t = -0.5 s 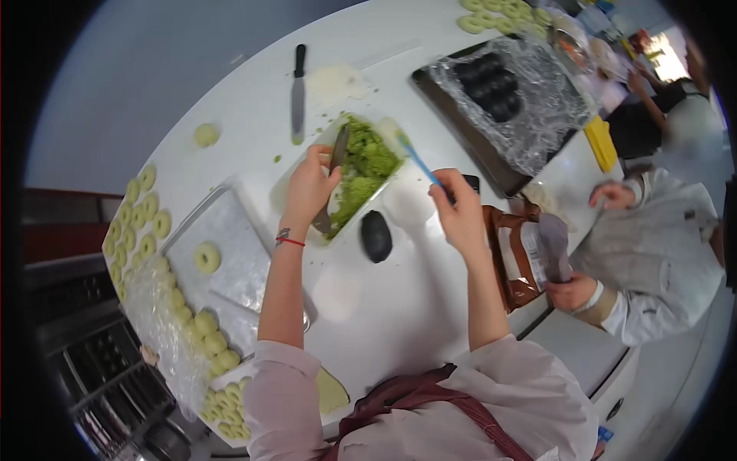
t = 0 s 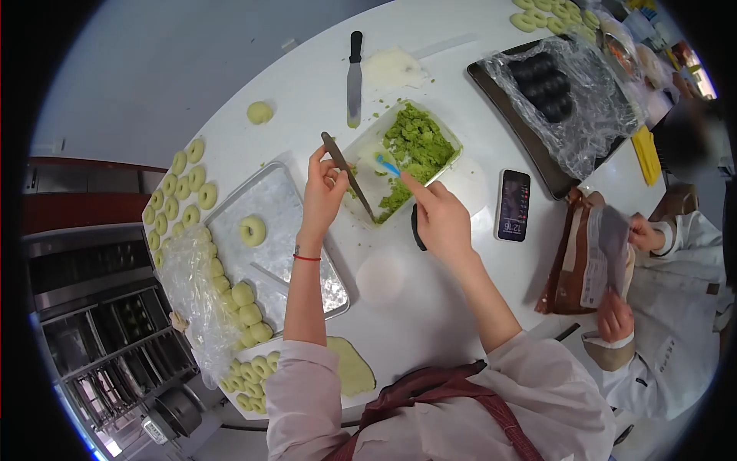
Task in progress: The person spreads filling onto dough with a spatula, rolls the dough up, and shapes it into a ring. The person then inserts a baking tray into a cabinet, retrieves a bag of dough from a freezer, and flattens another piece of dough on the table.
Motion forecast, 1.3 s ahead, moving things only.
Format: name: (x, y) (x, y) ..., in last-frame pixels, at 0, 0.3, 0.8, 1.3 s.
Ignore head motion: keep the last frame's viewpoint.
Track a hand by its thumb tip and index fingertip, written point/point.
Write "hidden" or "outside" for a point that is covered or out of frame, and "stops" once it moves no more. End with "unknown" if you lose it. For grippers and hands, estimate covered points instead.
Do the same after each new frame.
blue-handled silicone spatula: (391, 168) (373, 159) (411, 170) (439, 189)
dark brown spatula: (348, 175) (355, 179) (318, 186) (336, 191)
left hand: (346, 173)/(332, 146) (353, 179)/(330, 148) (307, 177)/(292, 177) (348, 212)/(337, 215)
right hand: (422, 206)/(404, 176) (399, 214)/(387, 174) (438, 212)/(424, 181) (452, 212)/(442, 185)

